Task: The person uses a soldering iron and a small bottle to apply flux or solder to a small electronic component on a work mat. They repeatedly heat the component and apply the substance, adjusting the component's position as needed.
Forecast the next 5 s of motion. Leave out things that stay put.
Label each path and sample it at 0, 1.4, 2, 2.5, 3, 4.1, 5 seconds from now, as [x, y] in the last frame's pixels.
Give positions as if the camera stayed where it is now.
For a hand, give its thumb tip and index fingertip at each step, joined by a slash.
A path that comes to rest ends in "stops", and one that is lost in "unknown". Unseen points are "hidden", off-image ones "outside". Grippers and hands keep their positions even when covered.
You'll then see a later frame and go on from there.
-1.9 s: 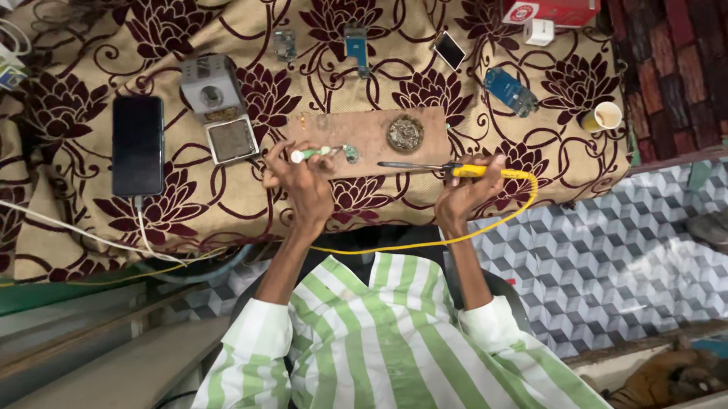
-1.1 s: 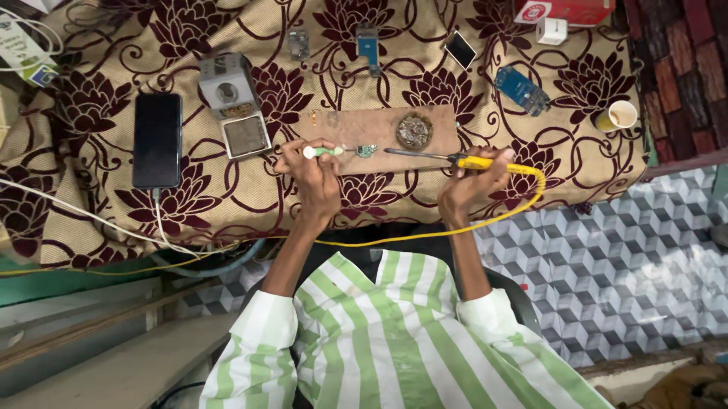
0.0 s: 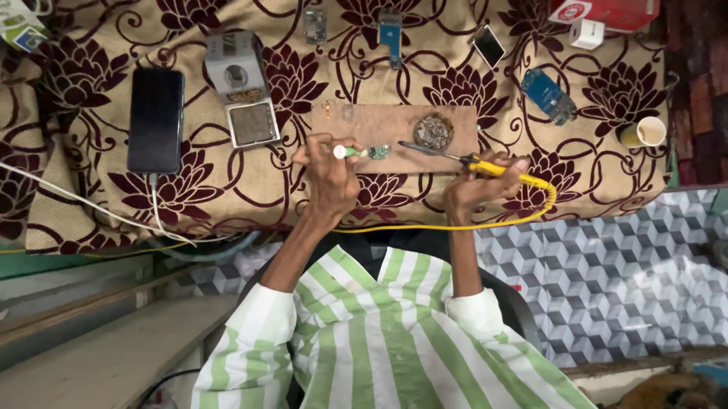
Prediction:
yellow-handled soldering iron: [472, 164] [464, 164] [463, 162] [460, 160] [460, 162] [456, 163] [450, 158]
slim green tool with white cap: [350, 152] [355, 155] [352, 154] [342, 155] [320, 145] [341, 147] [344, 151]
small green circuit board: [379, 151] [379, 153] [378, 152] [369, 153] [365, 146] [370, 146] [371, 148]
left hand: [352, 148]/[355, 148] [351, 156]/[359, 153] [350, 151]/[358, 149] [343, 153]/[354, 148] [319, 141]/[330, 139] [342, 149]/[347, 141] [346, 145]/[347, 149]
right hand: [520, 162]/[500, 166] [507, 161]/[497, 165] [506, 153]/[494, 157] [510, 152]/[491, 160] [507, 157]/[486, 164] [506, 161]/[483, 164] [497, 156]/[476, 161]

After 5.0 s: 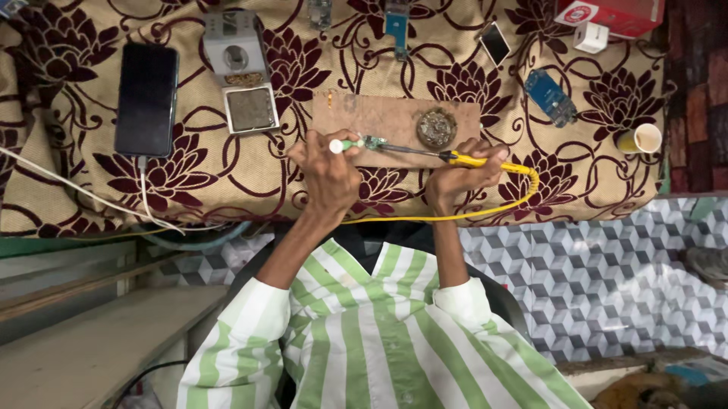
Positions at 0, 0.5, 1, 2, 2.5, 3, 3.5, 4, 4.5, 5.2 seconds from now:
yellow-handled soldering iron: [453, 157] [456, 156] [454, 156] [453, 150] [448, 140] [424, 136] [427, 128] [432, 137] [439, 133] [428, 141]
slim green tool with white cap: [346, 144] [348, 146] [345, 145] [346, 144] [348, 143] [347, 141] [351, 134] [345, 134] [351, 130] [345, 125]
left hand: [348, 139]/[349, 143] [347, 144]/[347, 142] [346, 139]/[348, 142] [346, 137]/[346, 137] [347, 139]/[349, 136] [351, 132]/[351, 133] [351, 133]/[351, 127] [353, 131]/[350, 127] [357, 134]/[357, 129] [350, 131]/[354, 122]
right hand: [501, 157]/[479, 161] [501, 150]/[486, 161] [505, 152]/[483, 163] [502, 142]/[478, 151] [499, 129]/[471, 138] [459, 114]/[444, 135] [461, 100]/[448, 120] [459, 112]/[447, 133] [462, 115]/[448, 116] [440, 122]/[439, 139]

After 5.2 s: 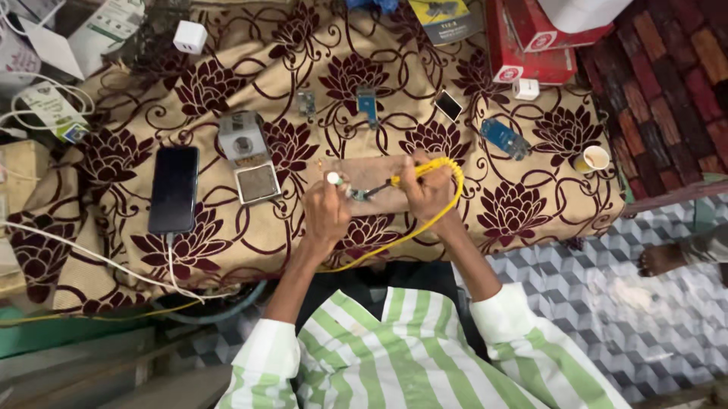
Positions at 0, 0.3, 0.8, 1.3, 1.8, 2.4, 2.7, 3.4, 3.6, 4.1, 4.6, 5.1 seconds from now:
yellow-handled soldering iron: [400, 178] [395, 177] [389, 184] [379, 177] [391, 178] [462, 183] [456, 179] [467, 183] [462, 193] [429, 205] stops
slim green tool with white cap: [337, 181] [344, 185] [337, 194] [341, 194] [342, 189] [343, 190] [344, 191] [346, 195] stops
right hand: [405, 162]/[409, 177] [396, 163]/[402, 171] [392, 176]/[393, 179] [381, 171]/[383, 170] [398, 170]/[399, 176] [495, 180]/[483, 182] [486, 174]/[474, 180] [502, 182]/[487, 185] [496, 189]/[478, 194] [463, 199]/[452, 201] [460, 197]/[447, 204] [457, 195]/[447, 201]

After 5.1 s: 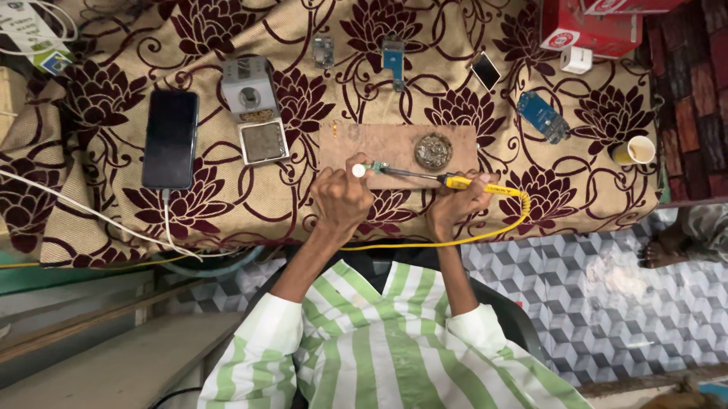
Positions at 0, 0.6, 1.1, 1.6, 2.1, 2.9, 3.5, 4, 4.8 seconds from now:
yellow-handled soldering iron: [448, 181] [433, 171] [417, 164] [415, 164] [413, 163] [415, 167] [502, 173] [475, 178] [479, 174]
left hand: [365, 161]/[361, 159] [368, 163]/[366, 160] [361, 162]/[364, 164] [361, 161]/[360, 163] [360, 166]/[364, 164] [366, 169]/[368, 168] [362, 171]/[367, 167] [354, 172]/[366, 166] [355, 171]/[366, 165]
right hand: [488, 176]/[475, 181] [461, 160]/[451, 169] [430, 150]/[429, 160] [425, 150]/[425, 163] [419, 151]/[421, 154] [411, 159]/[425, 162] [537, 180]/[520, 180] [508, 182]/[495, 181] [516, 175]/[500, 178]

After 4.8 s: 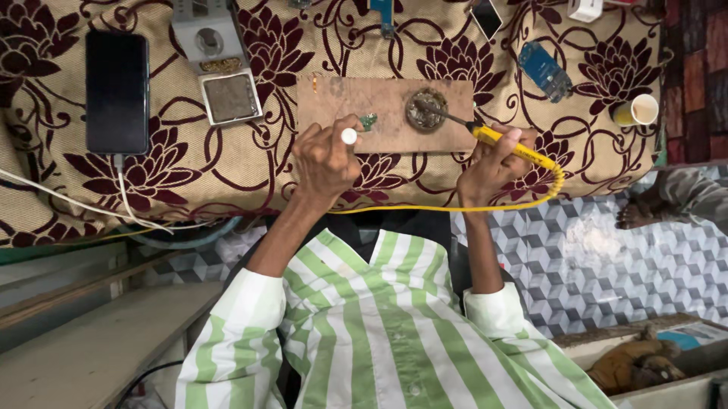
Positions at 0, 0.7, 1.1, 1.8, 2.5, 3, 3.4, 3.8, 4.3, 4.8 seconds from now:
yellow-handled soldering iron: [478, 131] [458, 154] [445, 152] [440, 151] [443, 146] [436, 123] [419, 110] [398, 100] [412, 100] [410, 114]
right hand: [519, 133]/[500, 136] [507, 157]/[480, 156] [488, 158]/[467, 154] [482, 156]/[461, 157] [482, 144]/[464, 150] [472, 107]/[457, 124] [442, 87]/[439, 115] [400, 90]/[415, 105] [423, 80]/[432, 98] [419, 98]/[426, 114]

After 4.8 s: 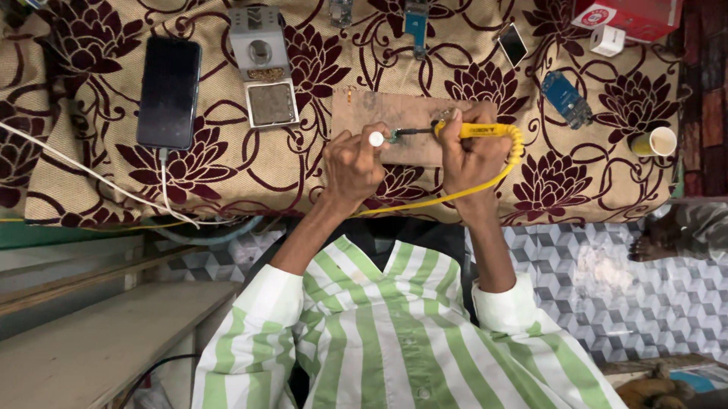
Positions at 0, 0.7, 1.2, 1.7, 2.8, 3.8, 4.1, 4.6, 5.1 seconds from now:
yellow-handled soldering iron: [442, 130] [438, 137] [430, 145] [440, 146] [440, 135] [487, 149] [486, 148] [490, 171] [464, 172]
slim green tool with white cap: [378, 139] [376, 135] [352, 122] [354, 120] [363, 129] [370, 131] [364, 134] [362, 128] [368, 138]
left hand: [376, 136]/[381, 135] [384, 132]/[381, 131] [355, 123]/[365, 119] [358, 122]/[362, 119] [371, 127]/[368, 124] [373, 130]/[373, 123] [365, 133]/[367, 129] [367, 127]/[369, 125] [373, 132]/[374, 134]
right hand: [452, 115]/[457, 130] [446, 123]/[448, 141] [433, 149]/[435, 135] [445, 137]/[446, 150] [442, 124]/[446, 136] [518, 148]/[501, 155] [516, 152]/[500, 157] [535, 176]/[514, 173] [509, 177]/[484, 174]

